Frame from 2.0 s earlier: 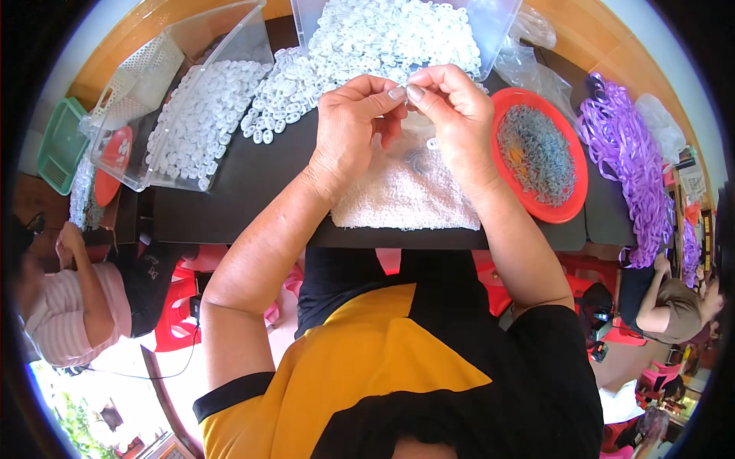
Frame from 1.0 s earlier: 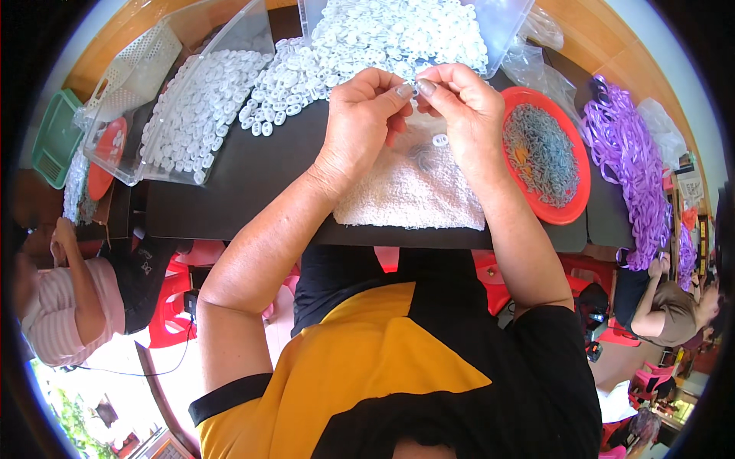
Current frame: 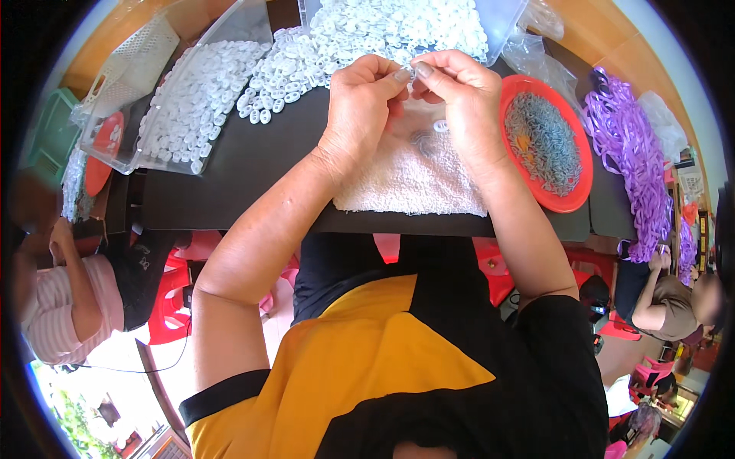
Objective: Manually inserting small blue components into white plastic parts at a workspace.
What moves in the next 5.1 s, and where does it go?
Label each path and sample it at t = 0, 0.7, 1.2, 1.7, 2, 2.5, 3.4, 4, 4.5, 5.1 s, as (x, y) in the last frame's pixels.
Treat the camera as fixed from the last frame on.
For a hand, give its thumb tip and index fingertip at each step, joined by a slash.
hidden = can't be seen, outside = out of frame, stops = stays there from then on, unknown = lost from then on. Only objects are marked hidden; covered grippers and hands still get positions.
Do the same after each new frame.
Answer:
white oval plastic part: (412, 71) (436, 58) hidden hidden hidden hidden hidden hidden hidden hidden
white oval plastic part: hidden hidden hidden hidden (406, 83) (419, 73) (442, 54) (438, 61) stops
left hand: (406, 73)/(406, 81) (393, 65)/(393, 73) (381, 61)/(382, 68) (376, 62)/(379, 67) (369, 52)/(372, 57) (408, 45)/(415, 51) (421, 57)/(422, 66) (427, 61)/(427, 69) stops
right hand: (419, 67)/(414, 66) (436, 59)/(435, 56) (424, 81)/(422, 76) (396, 105)/(400, 105) (412, 87)/(414, 84) (406, 98)/(411, 92) (450, 54)/(452, 54) (445, 60)/(448, 59) stops

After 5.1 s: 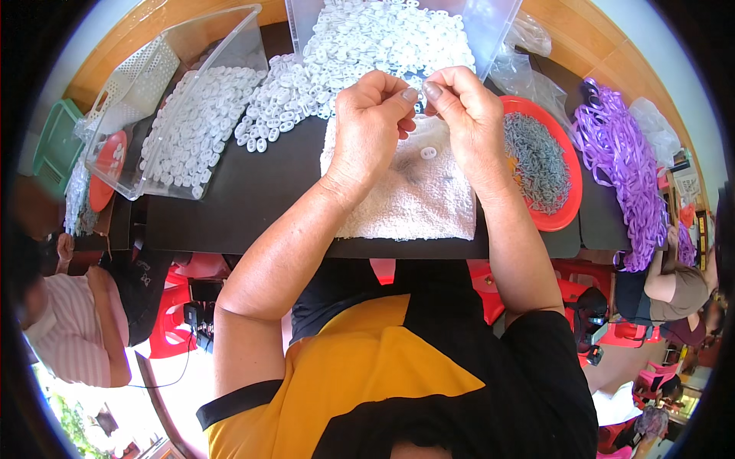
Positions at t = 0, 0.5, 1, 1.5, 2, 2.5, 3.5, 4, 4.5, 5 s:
white oval plastic part: (428, 153) (428, 153) (428, 153) (428, 153) (428, 153) (429, 152) (427, 81) (421, 84) stops
right hand: (428, 88)/(428, 89) (422, 92)/(425, 96) (426, 88)/(426, 90) (428, 92)/(427, 92) (438, 85)/(436, 80) (442, 150)/(441, 145) (436, 79)/(431, 80) (434, 79)/(429, 85) stops

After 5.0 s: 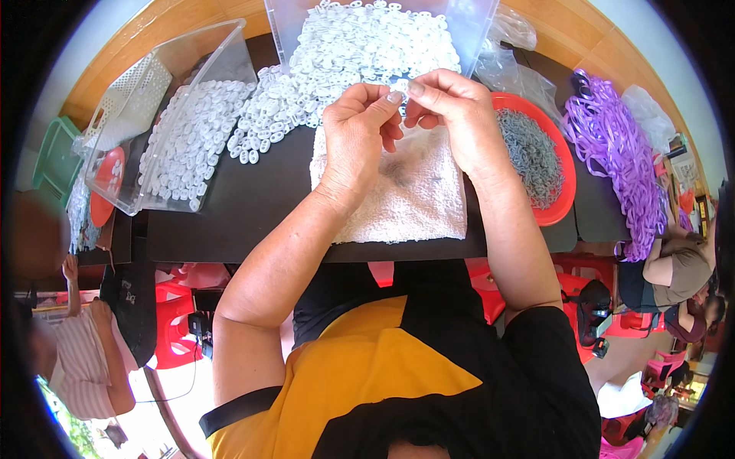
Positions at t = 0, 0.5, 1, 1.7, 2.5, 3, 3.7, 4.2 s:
white oval plastic part: (401, 87) (419, 100) (415, 102) (414, 109) (414, 101) (418, 104) (418, 102) (412, 107)
left hand: (397, 94)/(396, 101) (429, 113)/(423, 93) (430, 120)/(414, 94) (428, 123)/(415, 105) (423, 114)/(413, 96) (420, 119)/(412, 100) (421, 117)/(409, 95) (422, 118)/(405, 105)
right hand: (418, 83)/(410, 92) (430, 88)/(423, 104) (429, 90)/(419, 104) (425, 96)/(416, 113) (425, 90)/(414, 101) (425, 94)/(419, 107) (429, 90)/(422, 104) (422, 98)/(417, 114)

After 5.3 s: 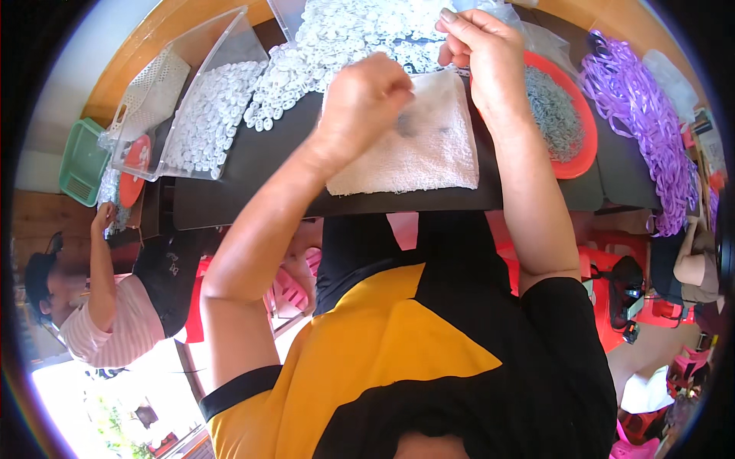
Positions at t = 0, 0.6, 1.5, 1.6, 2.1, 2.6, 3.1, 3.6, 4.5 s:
left hand: (404, 94)/(405, 87) (416, 88)/(415, 86) (330, 78)/(317, 72) (326, 83)/(305, 71) (372, 52)/(367, 43) (422, 73)/(412, 47) (390, 43)/(392, 36) (367, 67)/(366, 63) (389, 66)/(387, 62)
right hand: (443, 15)/(438, 29) (428, 17)/(429, 32) (407, 66)/(405, 61) (415, 70)/(414, 66) (416, 78)/(415, 74) (437, 31)/(438, 31) (412, 55)/(412, 54) (425, 93)/(428, 93) (407, 55)/(402, 56)

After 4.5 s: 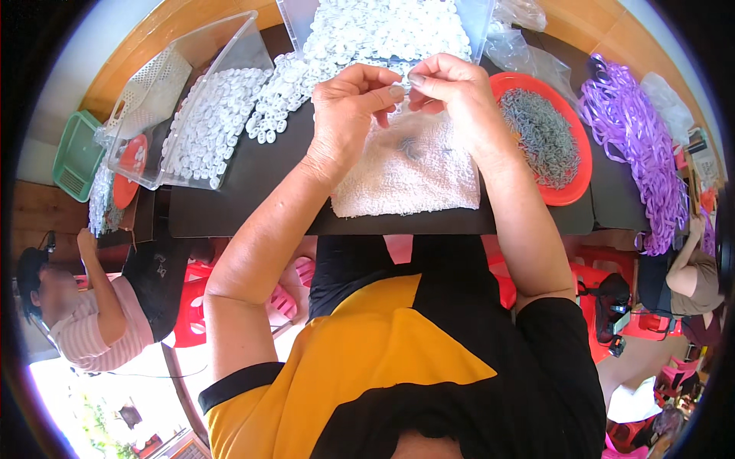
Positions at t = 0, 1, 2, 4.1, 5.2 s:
left hand: (399, 88)/(397, 83) (387, 87)/(390, 84) (389, 89)/(389, 92) stops
right hand: (418, 78)/(412, 79) (402, 83)/(398, 82) stops

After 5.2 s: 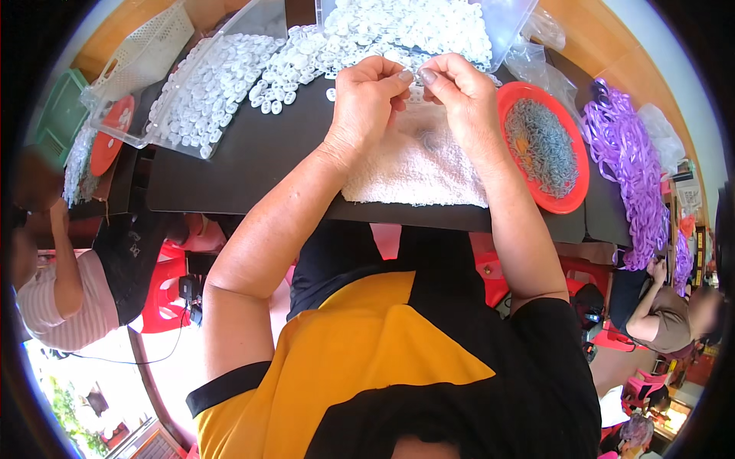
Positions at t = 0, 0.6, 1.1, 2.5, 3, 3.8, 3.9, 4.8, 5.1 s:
left hand: (409, 74)/(408, 81) (415, 77)/(415, 84) (409, 82)/(408, 89) (375, 59)/(376, 63) (366, 56)/(368, 60) (371, 53)/(371, 58) (373, 53)/(373, 58) (392, 61)/(390, 65) (393, 61)/(391, 65)
right hand: (428, 73)/(425, 73) (428, 73)/(426, 74) (416, 80)/(412, 83) (512, 447)/(502, 432) outside/(572, 451) (411, 51)/(398, 42) (414, 50)/(404, 41) (451, 92)/(438, 86) (442, 104)/(439, 96)

